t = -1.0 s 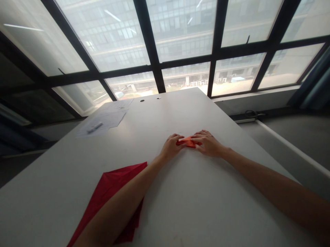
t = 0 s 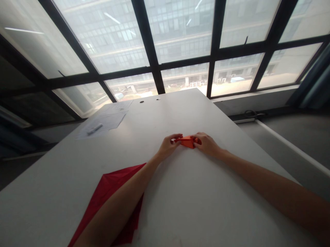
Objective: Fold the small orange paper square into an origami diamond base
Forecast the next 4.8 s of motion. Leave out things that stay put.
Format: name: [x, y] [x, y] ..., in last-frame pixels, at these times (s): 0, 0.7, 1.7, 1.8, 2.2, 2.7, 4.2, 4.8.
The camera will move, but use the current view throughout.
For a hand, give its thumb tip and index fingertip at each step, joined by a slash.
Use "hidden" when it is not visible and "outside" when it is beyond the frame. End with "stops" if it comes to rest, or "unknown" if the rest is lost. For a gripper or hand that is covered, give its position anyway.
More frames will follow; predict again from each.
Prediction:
orange origami paper: [187, 142] [186, 144] [188, 142] [189, 140] [192, 138] [193, 144] stops
left hand: [182, 141]/[183, 136] [178, 140]/[182, 137] [180, 139]/[181, 141] [185, 144]/[188, 145] [190, 147]/[190, 148] [187, 148]/[191, 149] [188, 151]/[191, 150] [189, 148]/[189, 149]
right hand: [195, 143]/[190, 138] [192, 143]/[191, 143] [190, 146]/[195, 148] [191, 143]/[195, 148] [199, 135]/[199, 141] [201, 140]/[189, 128] [198, 146]/[197, 146] [197, 147]/[196, 148]

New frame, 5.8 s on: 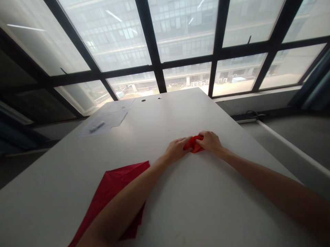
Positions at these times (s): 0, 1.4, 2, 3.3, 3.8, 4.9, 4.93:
orange origami paper: [194, 144] [197, 145] [196, 145] [189, 155] [187, 156] stops
left hand: [191, 149]/[194, 137] [191, 147]/[194, 144] [190, 148]/[193, 145] [193, 142]/[192, 143] [191, 142]/[191, 143] stops
right hand: [197, 139]/[198, 140] [203, 139]/[202, 140] [205, 145]/[201, 139] [196, 139]/[197, 140] [191, 138]/[192, 140] [190, 139]/[194, 146] [190, 140]/[193, 146]

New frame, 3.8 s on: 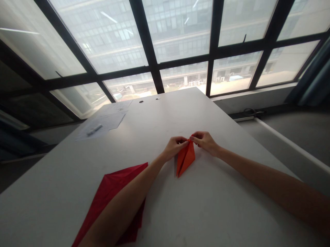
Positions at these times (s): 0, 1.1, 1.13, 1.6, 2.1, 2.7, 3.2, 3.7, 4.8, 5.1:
orange origami paper: [186, 156] [184, 156] [184, 156] [182, 157] [184, 157] [185, 156] [183, 155] [189, 152] [187, 143] [188, 143]
left hand: [190, 142]/[190, 143] [189, 141]/[190, 144] [189, 141]/[189, 143] [189, 141]/[190, 143] [188, 136]/[187, 138] [188, 140]/[188, 142] [178, 134]/[183, 131] [189, 149]/[189, 136] [182, 144]/[181, 136] [185, 142]/[189, 135]
right hand: [189, 138]/[191, 140] [189, 139]/[193, 146] [189, 140]/[192, 146] [187, 147]/[190, 150] [188, 148]/[191, 151] [188, 145]/[190, 149] [188, 154]/[185, 152] [192, 146]/[187, 145] [196, 145]/[188, 146] [197, 144]/[187, 144]

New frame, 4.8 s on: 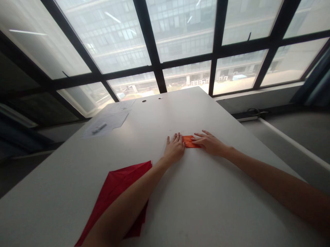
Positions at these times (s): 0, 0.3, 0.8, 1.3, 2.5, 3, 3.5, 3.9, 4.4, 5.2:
orange origami paper: [189, 142] [191, 142] [191, 140] [193, 140] [190, 146] [189, 140] [193, 135] [194, 136] [193, 137] [194, 139]
left hand: [185, 143]/[183, 135] [188, 142]/[192, 135] [190, 145]/[192, 137] [191, 146]/[191, 139] [189, 145]/[188, 139] [186, 135]/[182, 133] [188, 135]/[184, 133] [190, 136]/[189, 139] [192, 139]/[186, 134] [194, 141]/[191, 139]
right hand: [198, 144]/[190, 145] [199, 143]/[190, 144] [198, 141]/[192, 141] [207, 135]/[200, 136] [195, 142]/[197, 129] [193, 139]/[192, 131] [195, 135]/[197, 133] [195, 137]/[197, 136] [194, 138]/[194, 135] [194, 139]/[192, 137]

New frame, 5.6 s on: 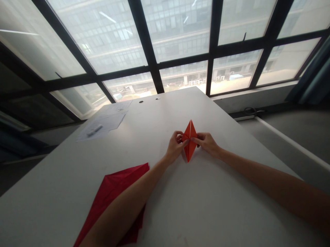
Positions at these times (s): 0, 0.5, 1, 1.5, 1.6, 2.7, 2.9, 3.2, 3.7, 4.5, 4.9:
orange origami paper: [190, 140] [189, 141] [190, 140] [189, 139] [190, 139] [188, 135] [189, 135] [189, 132] [190, 134] [191, 135] [189, 137]
left hand: [190, 139]/[185, 134] [189, 139]/[189, 138] [189, 138]/[186, 131] [187, 137]/[185, 133] [187, 137]/[183, 131] [186, 138]/[182, 134] [188, 138]/[184, 134] [190, 140]/[186, 133] [189, 138]/[186, 139] [184, 134]/[185, 131] [191, 142]/[183, 129]
right hand: [191, 138]/[189, 139] [191, 139]/[189, 140] [191, 139]/[191, 138] [192, 138]/[191, 138] [192, 137]/[192, 138] [193, 136]/[192, 132] [193, 136]/[193, 132] [194, 134]/[193, 134] [192, 137]/[191, 135] stops

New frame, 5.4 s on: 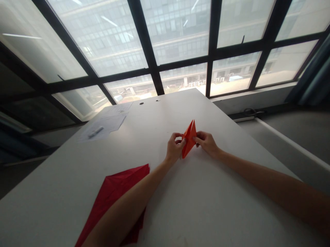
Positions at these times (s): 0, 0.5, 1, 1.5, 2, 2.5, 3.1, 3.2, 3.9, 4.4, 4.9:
right hand: [192, 137]/[192, 138] [193, 138]/[191, 131] [193, 139]/[192, 135] [198, 132]/[198, 132] [195, 137]/[194, 134] [194, 134]/[194, 130] [194, 137]/[194, 132] [193, 137]/[194, 132] [193, 138]/[193, 135] stops

